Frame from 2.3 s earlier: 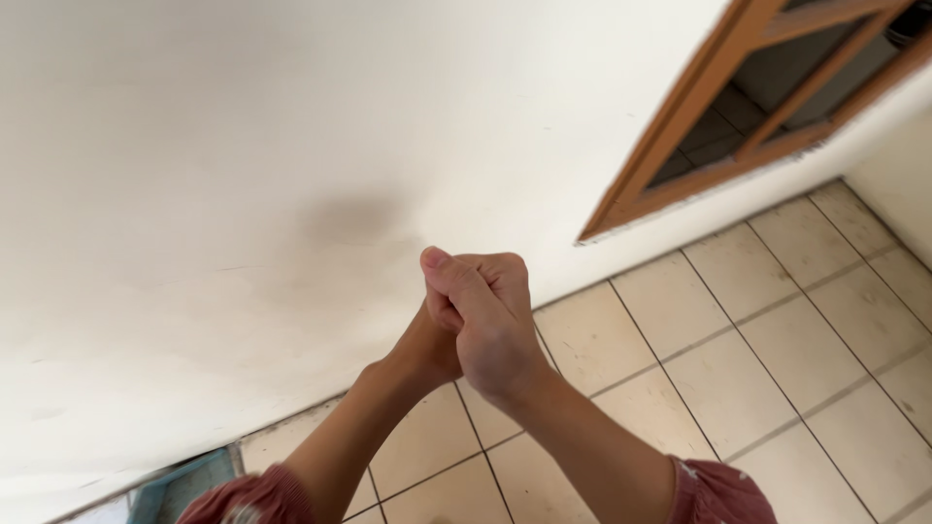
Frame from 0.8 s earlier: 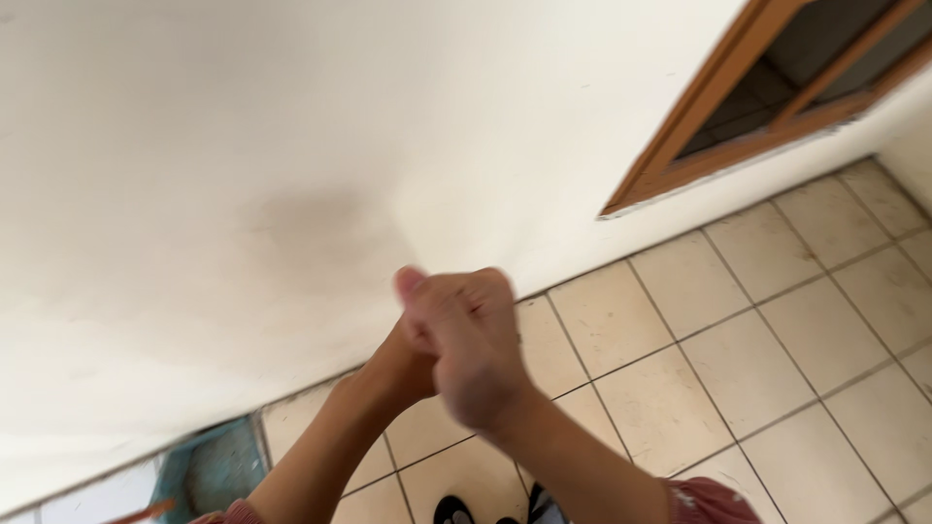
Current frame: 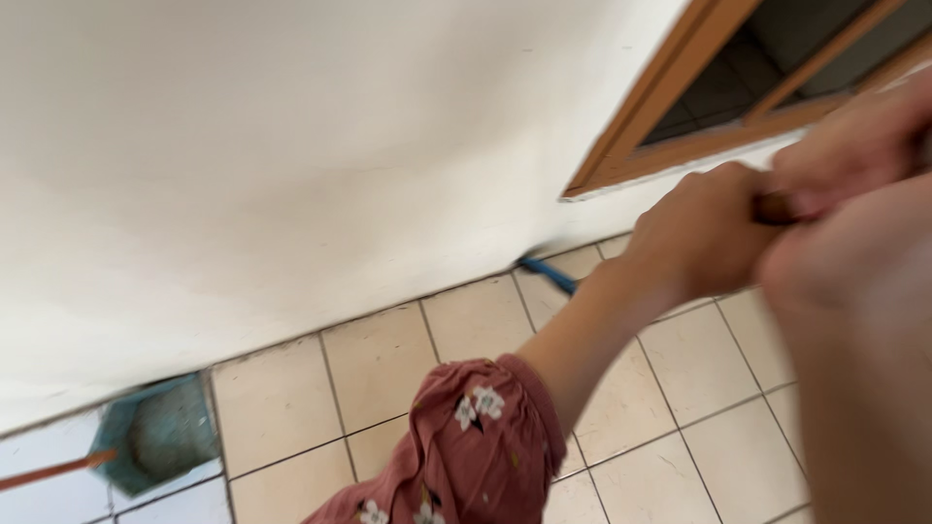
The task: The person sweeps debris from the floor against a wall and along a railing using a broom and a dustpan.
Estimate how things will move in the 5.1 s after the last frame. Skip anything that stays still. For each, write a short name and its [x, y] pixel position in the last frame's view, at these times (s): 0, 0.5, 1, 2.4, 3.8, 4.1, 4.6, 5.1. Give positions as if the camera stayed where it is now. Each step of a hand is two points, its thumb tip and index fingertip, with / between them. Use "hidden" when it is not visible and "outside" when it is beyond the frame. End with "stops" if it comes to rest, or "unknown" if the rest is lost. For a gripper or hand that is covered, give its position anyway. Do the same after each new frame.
broom with blue head and black bristles: [561, 278] [550, 322] hidden hidden [497, 381] [431, 431] [203, 463] outside
left hand: [803, 236]/[782, 233] [614, 279]/[614, 244] [433, 318]/[408, 323] [308, 388]/[287, 399] [588, 383]/[572, 382] [523, 374]/[510, 377] [328, 378]/[332, 375] [147, 399]/[159, 399]
right hand: [864, 111]/[827, 212] [600, 200]/[606, 268] [330, 272]/[375, 353] [120, 338]/[154, 450] [576, 309]/[562, 386] [474, 302]/[461, 388] [171, 303]/[186, 397] outside

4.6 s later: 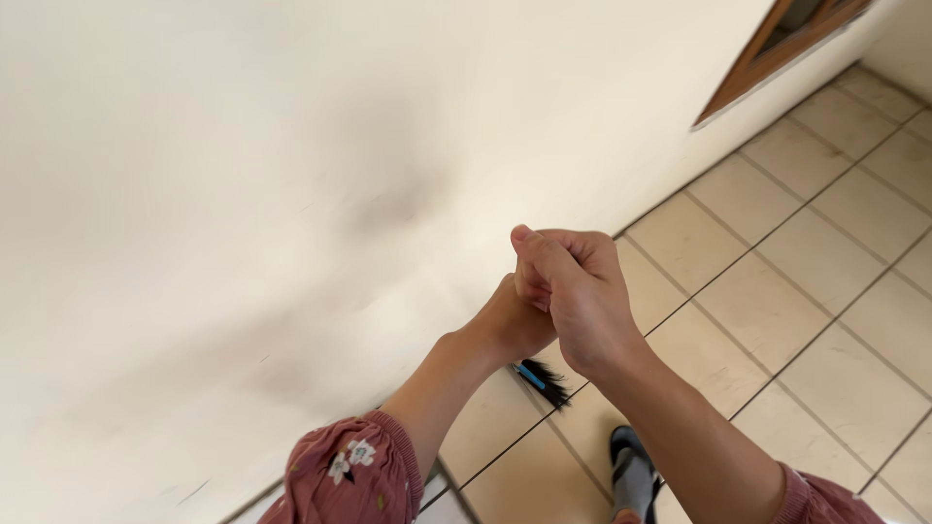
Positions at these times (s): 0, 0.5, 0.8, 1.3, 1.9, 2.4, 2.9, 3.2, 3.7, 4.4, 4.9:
broom with blue head and black bristles: [530, 376] [363, 478] [344, 481] [482, 306] [378, 440] [532, 337] [498, 333] [453, 409] [337, 476] [573, 271] [415, 360]
left hand: [578, 303]/[574, 304] [456, 346]/[450, 353] [455, 321]/[455, 326] [522, 327]/[512, 326] [453, 337]/[445, 348] [593, 266]/[595, 256] [598, 316]/[586, 318] [553, 336]/[552, 328] [502, 343]/[493, 355] [584, 297]/[585, 294] [506, 364]/[496, 372]
right hand: [522, 232]/[555, 295] [374, 279]/[424, 334] [355, 231]/[388, 311] [410, 283]/[449, 339] [362, 258]/[403, 325] [498, 161]/[526, 254] [571, 231]/[590, 304] [520, 248]/[538, 326] [481, 221]/[499, 312] [516, 224]/[529, 302] [444, 298]/[475, 378]

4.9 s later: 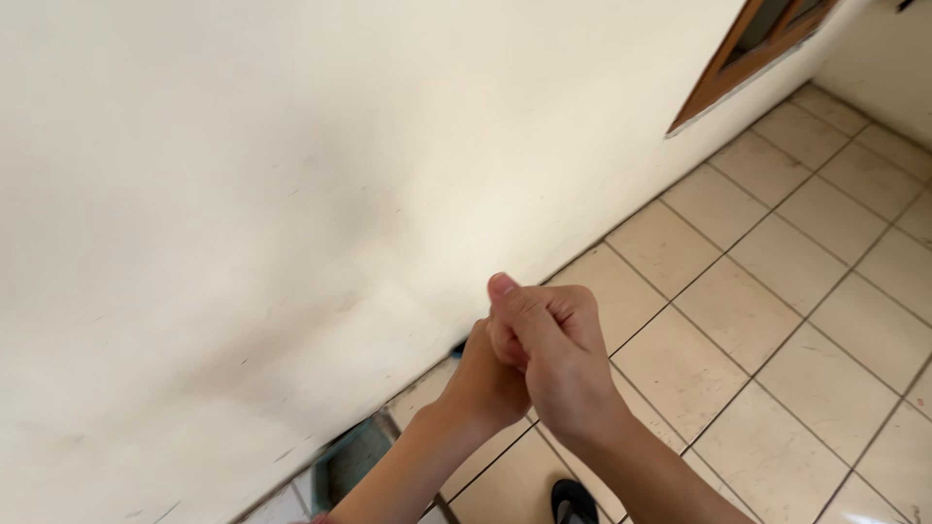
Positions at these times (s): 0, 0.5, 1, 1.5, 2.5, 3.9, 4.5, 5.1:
broom with blue head and black bristles: [460, 349] [384, 397] [543, 351] [445, 393] [593, 420] outside outside outside
teal dustpan with orange handle: [349, 464] [349, 464] [349, 464] [349, 464] [349, 464] outside outside outside
left hand: [543, 354]/[532, 362] [573, 277]/[573, 296] [588, 288]/[579, 259] [522, 309]/[518, 322] [610, 421]/[574, 377] outside outside outside
right hand: [503, 281]/[537, 361] [569, 142]/[597, 228] [507, 223]/[541, 290] [466, 250]/[519, 309] [598, 328]/[620, 359] outside outside outside

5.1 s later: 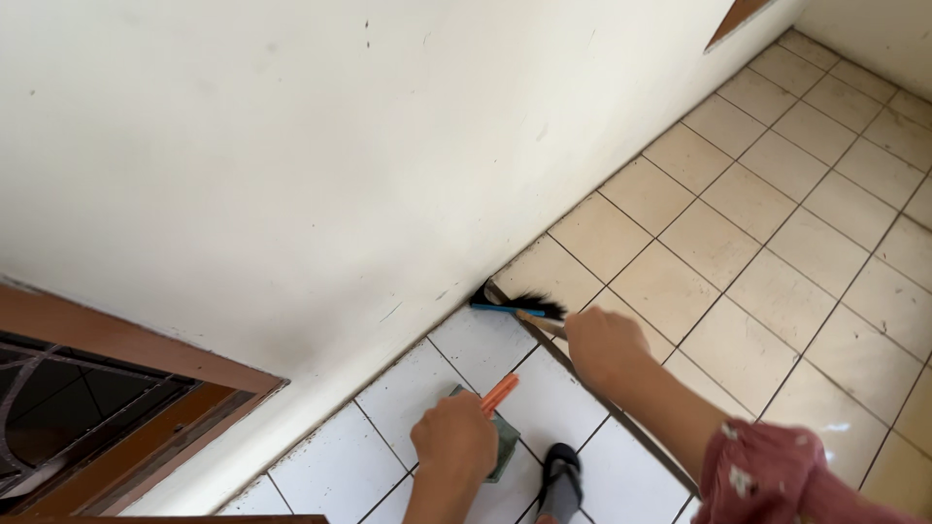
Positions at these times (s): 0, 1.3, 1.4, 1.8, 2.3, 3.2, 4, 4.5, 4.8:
broom with blue head and black bristles: [542, 323] [612, 366] [587, 342] [492, 371] [568, 331] [514, 320] [461, 358] [451, 303] [413, 342]
teal dustpan with orange handle: [495, 440] [512, 455] [516, 466] [496, 479] [497, 476] [471, 440] [478, 449] stops
left hand: [478, 418]/[474, 424] [498, 464]/[512, 486] [506, 468]/[518, 485] [480, 470]/[484, 488] [480, 464]/[482, 475] [463, 486]/[458, 490] [561, 318]/[556, 317] [519, 311]/[513, 310] [490, 342]/[486, 340]
right hand: [588, 340]/[583, 345] [686, 359]/[677, 355] [641, 349]/[636, 347] [534, 381]/[531, 384] [603, 323]/[602, 315] [571, 281]/[564, 281] [583, 299]/[570, 303] [516, 308]/[507, 308] [489, 325]/[488, 329]

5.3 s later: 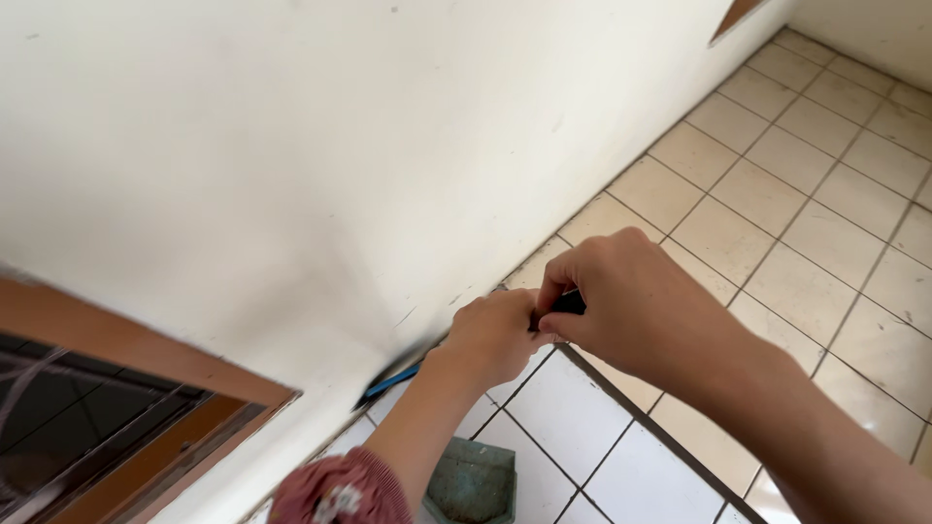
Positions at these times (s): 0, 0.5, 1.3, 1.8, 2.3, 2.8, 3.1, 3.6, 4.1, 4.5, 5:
broom with blue head and black bristles: [425, 364] [542, 331] [528, 458] [530, 461] [606, 419] [626, 388] [618, 383] [611, 264] [577, 162] [530, 192] [547, 188]
teal dustpan with orange handle: [470, 483] [470, 483] [510, 498] [527, 497] [592, 460] [626, 446] [627, 444] [612, 390] stops
left hand: [559, 332]/[547, 329] [565, 337]/[552, 351] [565, 455]/[560, 452] [563, 441]/[563, 445] [660, 374]/[670, 377] [699, 353]/[696, 347] [687, 330]/[678, 329] [658, 235]/[635, 208] [611, 170]/[609, 176] [543, 199]/[542, 210] [574, 192]/[573, 190]
right hand: [541, 330]/[551, 321] [567, 340]/[565, 292] outside outside [790, 500]/outside [808, 461]/[839, 465] [829, 461]/[818, 433] [598, 272]/[593, 259] [580, 131]/[588, 145] [533, 159]/[541, 178] [551, 153]/[568, 175]

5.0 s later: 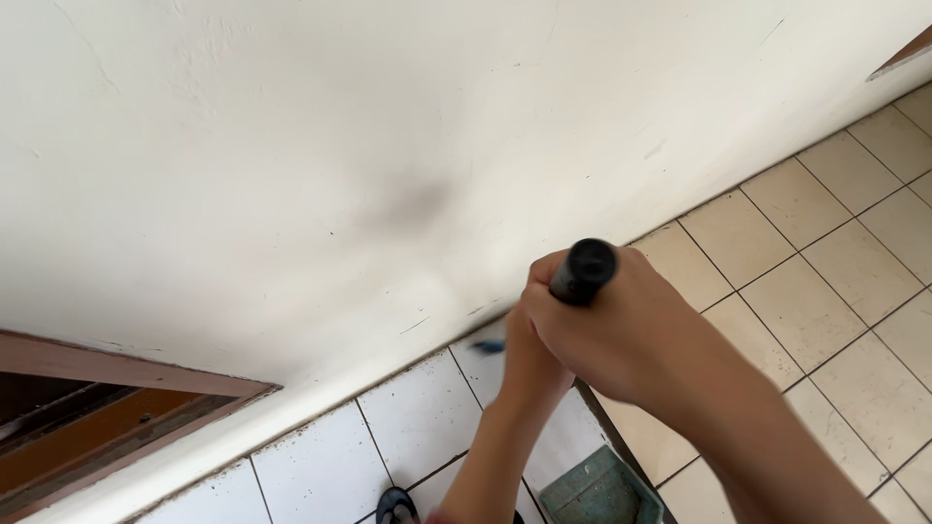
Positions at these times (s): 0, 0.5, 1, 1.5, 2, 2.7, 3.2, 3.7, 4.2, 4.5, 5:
broom with blue head and black bristles: [536, 314] [480, 345] [386, 414] [162, 485] [301, 388] [282, 394] [447, 321] [501, 338] [494, 323] [507, 360] [329, 419]
left hand: [580, 308]/[580, 304] [522, 328]/[515, 330] [428, 388]/[431, 399] [271, 402]/[269, 417] [374, 325]/[376, 346] [341, 340]/[351, 344] [519, 284]/[527, 289] [569, 314]/[566, 333] [560, 299]/[561, 307] [589, 322]/[589, 336] [392, 334]/[397, 336]
right hand: [539, 299]/[553, 340] [473, 343]/[489, 381] [359, 422]/[379, 465] [229, 440]/[223, 468] [342, 363]/[339, 388] [326, 366]/[324, 381] [505, 304]/[489, 325] [563, 267]/[595, 316] [630, 232]/[603, 301] [630, 250]/[617, 312] [362, 249]/[399, 291]

